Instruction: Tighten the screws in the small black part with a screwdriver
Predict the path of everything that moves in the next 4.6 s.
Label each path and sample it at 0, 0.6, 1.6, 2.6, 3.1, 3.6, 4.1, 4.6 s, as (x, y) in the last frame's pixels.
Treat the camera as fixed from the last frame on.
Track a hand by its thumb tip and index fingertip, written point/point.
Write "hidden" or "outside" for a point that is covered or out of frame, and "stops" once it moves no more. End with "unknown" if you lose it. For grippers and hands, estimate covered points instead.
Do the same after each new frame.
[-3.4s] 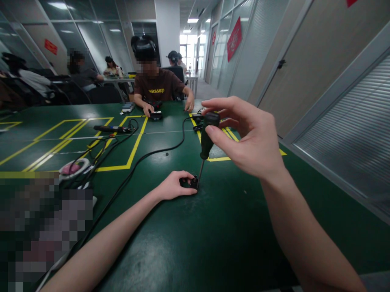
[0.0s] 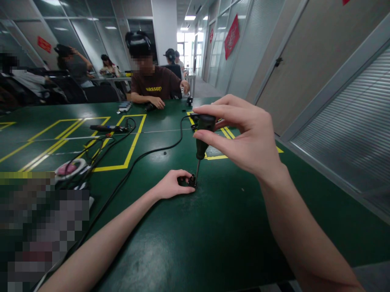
right hand: (193, 134)/(188, 116) (196, 132)/(188, 119) (203, 133)/(188, 112) (197, 140)/(192, 113) (193, 155)/(206, 149) (197, 164)/(202, 158) (202, 163)/(196, 155) (203, 165)/(196, 156)

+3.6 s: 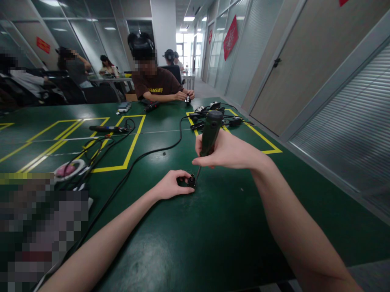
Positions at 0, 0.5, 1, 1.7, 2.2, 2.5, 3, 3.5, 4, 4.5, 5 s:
right hand: (196, 164)/(201, 158) (201, 163)/(196, 156) (202, 165)/(195, 156) (199, 165)/(195, 158) (197, 168)/(194, 160) (196, 166)/(197, 162) (194, 167)/(195, 162) stops

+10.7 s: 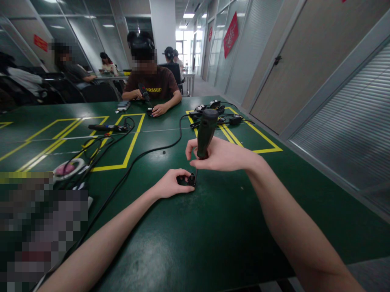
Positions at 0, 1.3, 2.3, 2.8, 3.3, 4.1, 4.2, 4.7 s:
right hand: (195, 166)/(191, 162) (193, 167)/(191, 162) (191, 164)/(192, 160) (184, 157)/(192, 152) (185, 155)/(191, 146) (192, 154)/(189, 147) (191, 157)/(189, 148) (191, 154)/(192, 147)

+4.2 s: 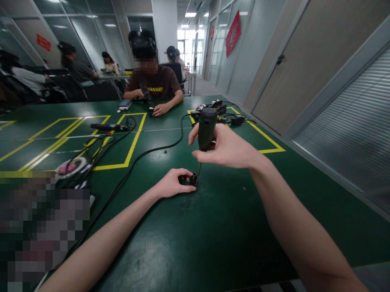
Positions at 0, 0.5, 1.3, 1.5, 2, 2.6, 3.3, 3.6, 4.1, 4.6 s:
right hand: (193, 156)/(191, 148) (193, 154)/(194, 147) (187, 156)/(199, 151) (180, 149)/(198, 145) (192, 131)/(199, 106) (203, 119)/(202, 109) (207, 120)/(208, 112) (221, 115)/(212, 111) (224, 107)/(212, 119) (233, 101)/(214, 120)

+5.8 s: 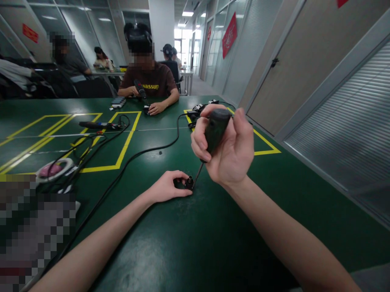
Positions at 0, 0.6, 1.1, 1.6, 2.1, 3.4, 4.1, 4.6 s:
dark green and black screwdriver: (211, 144) (208, 147) (212, 147) (205, 146) stops
right hand: (247, 96)/(207, 120) (181, 142)/(196, 143) (197, 160)/(205, 156) (192, 161)/(198, 157) (190, 163)/(196, 157) (188, 157)/(198, 152) (188, 155)/(199, 153) (188, 154)/(197, 151)

